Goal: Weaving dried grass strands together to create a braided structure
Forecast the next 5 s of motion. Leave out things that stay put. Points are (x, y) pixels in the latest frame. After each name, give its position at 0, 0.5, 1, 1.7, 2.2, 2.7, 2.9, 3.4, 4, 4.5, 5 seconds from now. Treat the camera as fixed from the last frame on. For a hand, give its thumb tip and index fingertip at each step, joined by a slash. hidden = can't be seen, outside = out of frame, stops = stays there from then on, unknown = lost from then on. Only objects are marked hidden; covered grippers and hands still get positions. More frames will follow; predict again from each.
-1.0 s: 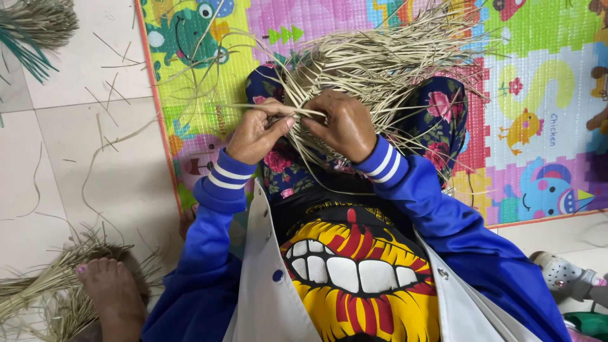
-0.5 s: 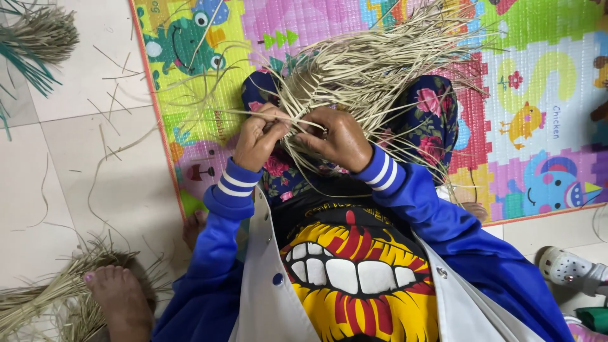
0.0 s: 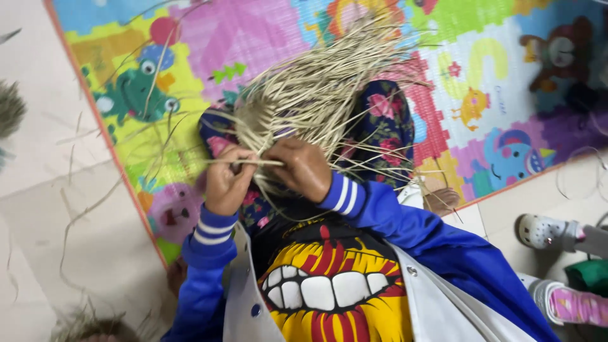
partly woven dried grass bundle: (302, 103) (317, 90) (329, 92) (307, 97) (295, 101) (299, 100) (301, 94) (298, 99) (293, 104) stops
left hand: (257, 159)/(257, 157) (277, 143)/(279, 143) (276, 158)/(277, 153) (258, 153)/(255, 149) (255, 148)/(259, 154) (265, 154)/(260, 154) (262, 156)/(257, 151) (257, 150)/(255, 153) (262, 146)/(259, 153) (266, 146)/(265, 147) (264, 143)/(264, 152)
right hand: (270, 171)/(265, 159) (285, 148)/(288, 144) (275, 152)/(277, 151) (261, 154)/(265, 146) (274, 152)/(274, 147) (266, 155)/(269, 150) (258, 150)/(264, 144) (260, 154)/(265, 145) (277, 158)/(292, 154) (285, 159)/(293, 157) (286, 151)/(284, 141)

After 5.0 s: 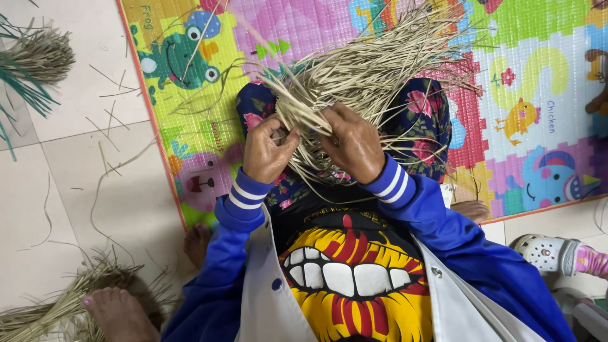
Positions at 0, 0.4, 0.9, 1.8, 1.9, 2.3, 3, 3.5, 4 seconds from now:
partly woven dried grass bundle: (337, 87) (340, 85) (351, 78) (353, 79) (352, 78) (348, 81) (353, 77) (349, 77) (344, 80)
left hand: (301, 126)/(299, 135) (307, 128)/(303, 137) (303, 126)/(294, 127) (295, 116)/(294, 132) (298, 117)/(294, 135) (303, 117)/(298, 134) (302, 117)/(297, 119) (299, 111)/(295, 119) (301, 110)/(297, 116)
right hand: (321, 137)/(321, 127) (315, 142)/(321, 140) (312, 109)/(327, 103) (320, 128)/(318, 112) (318, 128)/(318, 113) (317, 136)/(327, 125) (305, 111)/(317, 99) (315, 128)/(318, 125) (319, 123)/(325, 123)

